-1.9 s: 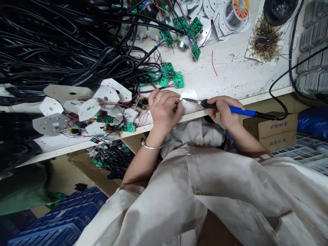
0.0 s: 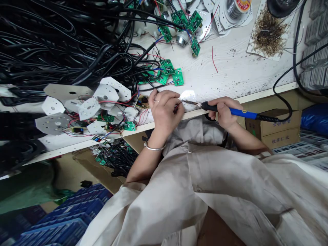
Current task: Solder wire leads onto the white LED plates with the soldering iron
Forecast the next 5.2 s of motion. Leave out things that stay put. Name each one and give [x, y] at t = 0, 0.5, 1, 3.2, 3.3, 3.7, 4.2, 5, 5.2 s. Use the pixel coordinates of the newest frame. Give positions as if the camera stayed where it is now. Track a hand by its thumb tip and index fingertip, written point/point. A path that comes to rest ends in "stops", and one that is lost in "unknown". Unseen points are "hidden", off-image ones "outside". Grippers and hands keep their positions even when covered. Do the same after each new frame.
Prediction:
blue soldering iron: [225, 110] [230, 109] [211, 111] [205, 110] [206, 110] [206, 109] [206, 109] [233, 108] [231, 109]
small round motor with wires: hidden hidden hidden hidden [106, 64] [138, 78] [160, 88] stops
right hand: [218, 102]/[208, 104] [226, 101]/[214, 102] [200, 116]/[199, 105] [199, 111]/[198, 102] [199, 111]/[198, 101] [198, 111]/[197, 101] [198, 111]/[194, 101] [228, 100]/[217, 102] [224, 100]/[214, 103]

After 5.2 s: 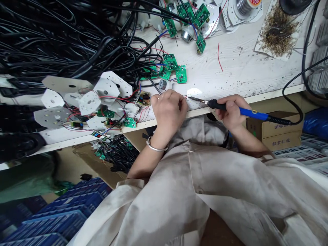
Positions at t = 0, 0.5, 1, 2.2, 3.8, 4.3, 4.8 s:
blue soldering iron: [235, 109] [233, 108] [235, 110] [233, 111] [274, 46] [242, 27] [235, 52]
white LED plate: [194, 98] [194, 98] [194, 98] [194, 98] [98, 92] hidden hidden
left hand: [180, 99]/[181, 104] [180, 100]/[181, 104] [180, 100]/[181, 104] [180, 100]/[180, 105] [76, 95]/[80, 100] [78, 93]/[79, 85] [193, 90]/[190, 88]
right hand: [228, 100]/[217, 102] [227, 100]/[216, 101] [229, 102]/[218, 104] [227, 102]/[216, 104] [249, 42]/[250, 31] [226, 30]/[231, 21] [224, 50]/[220, 40]

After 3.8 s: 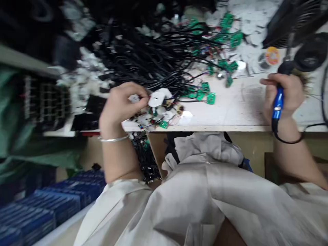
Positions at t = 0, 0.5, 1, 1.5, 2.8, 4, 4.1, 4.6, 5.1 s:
blue soldering iron: [281, 89] [256, 74] [250, 88] [269, 70] [248, 109] [249, 108] [229, 111] [238, 122] [243, 126]
white LED plate: hidden hidden hidden [227, 106] [227, 106] [227, 106] [218, 109] [213, 111] [213, 111]
solder spool with orange label: [270, 58] [270, 58] [270, 58] [259, 70] [310, 107] stops
left hand: [145, 100]/[145, 102] [152, 99]/[155, 95] [213, 109]/[211, 107] [206, 116]/[210, 111] [211, 116]/[209, 118] [201, 118]/[200, 121] [198, 117]/[199, 120] [203, 113]/[204, 115] [202, 113]/[203, 115]
right hand: [261, 84]/[263, 77] [245, 74]/[249, 69] [242, 86]/[240, 79] [249, 75]/[257, 62] [239, 116]/[236, 102] [232, 113]/[241, 97] [219, 114]/[227, 99] [233, 128]/[230, 112] [237, 118]/[229, 120]

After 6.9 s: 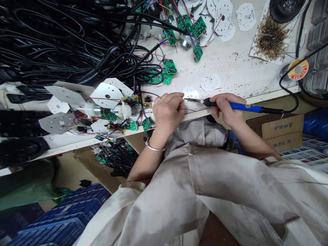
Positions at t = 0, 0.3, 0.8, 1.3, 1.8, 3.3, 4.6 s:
blue soldering iron: [229, 105] [243, 102] [285, 83] [273, 74] [277, 72] [225, 104] [226, 109]
left hand: [180, 101]/[183, 103] [179, 101]/[183, 103] [184, 112]/[187, 103] [187, 116]/[192, 115] [181, 99]/[181, 102] [178, 103]/[181, 105] [179, 105]/[181, 108]
right hand: [217, 96]/[209, 102] [240, 91]/[223, 95] [292, 66]/[280, 63] [271, 61]/[268, 54] [271, 60]/[269, 53] [213, 97]/[206, 101] [216, 102]/[207, 105]

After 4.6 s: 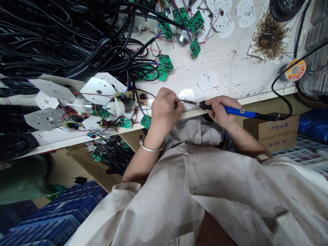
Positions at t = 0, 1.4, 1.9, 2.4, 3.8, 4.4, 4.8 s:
blue soldering iron: [223, 109] [206, 112] [206, 116] [203, 117] [202, 112] [203, 109] [204, 109]
left hand: [175, 103]/[178, 106] outside [1, 91]/outside outside [174, 89]/[172, 81] [181, 100]/[183, 102] [182, 100]/[184, 103]
right hand: [212, 101]/[204, 104] [198, 116]/[198, 102] [197, 117]/[197, 107] [196, 114]/[194, 109] [195, 112]/[191, 103] [196, 109]/[192, 99] [197, 109]/[193, 98]

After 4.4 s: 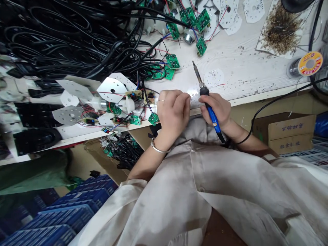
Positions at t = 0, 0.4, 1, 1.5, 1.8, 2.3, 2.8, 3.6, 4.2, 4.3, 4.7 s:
blue soldering iron: [209, 107] [210, 106] [236, 108] [234, 107] [235, 106] [212, 104] [211, 105] [212, 104] [239, 106] [239, 106] [210, 106]
right hand: [202, 107]/[197, 97] [202, 106]/[198, 96] [230, 99]/[219, 101] [226, 97]/[217, 100] [228, 96]/[218, 100] [204, 108]/[201, 95] [203, 108]/[198, 97] [204, 109]/[199, 98] [231, 101]/[220, 98] [232, 99]/[220, 95] [200, 109]/[197, 97]

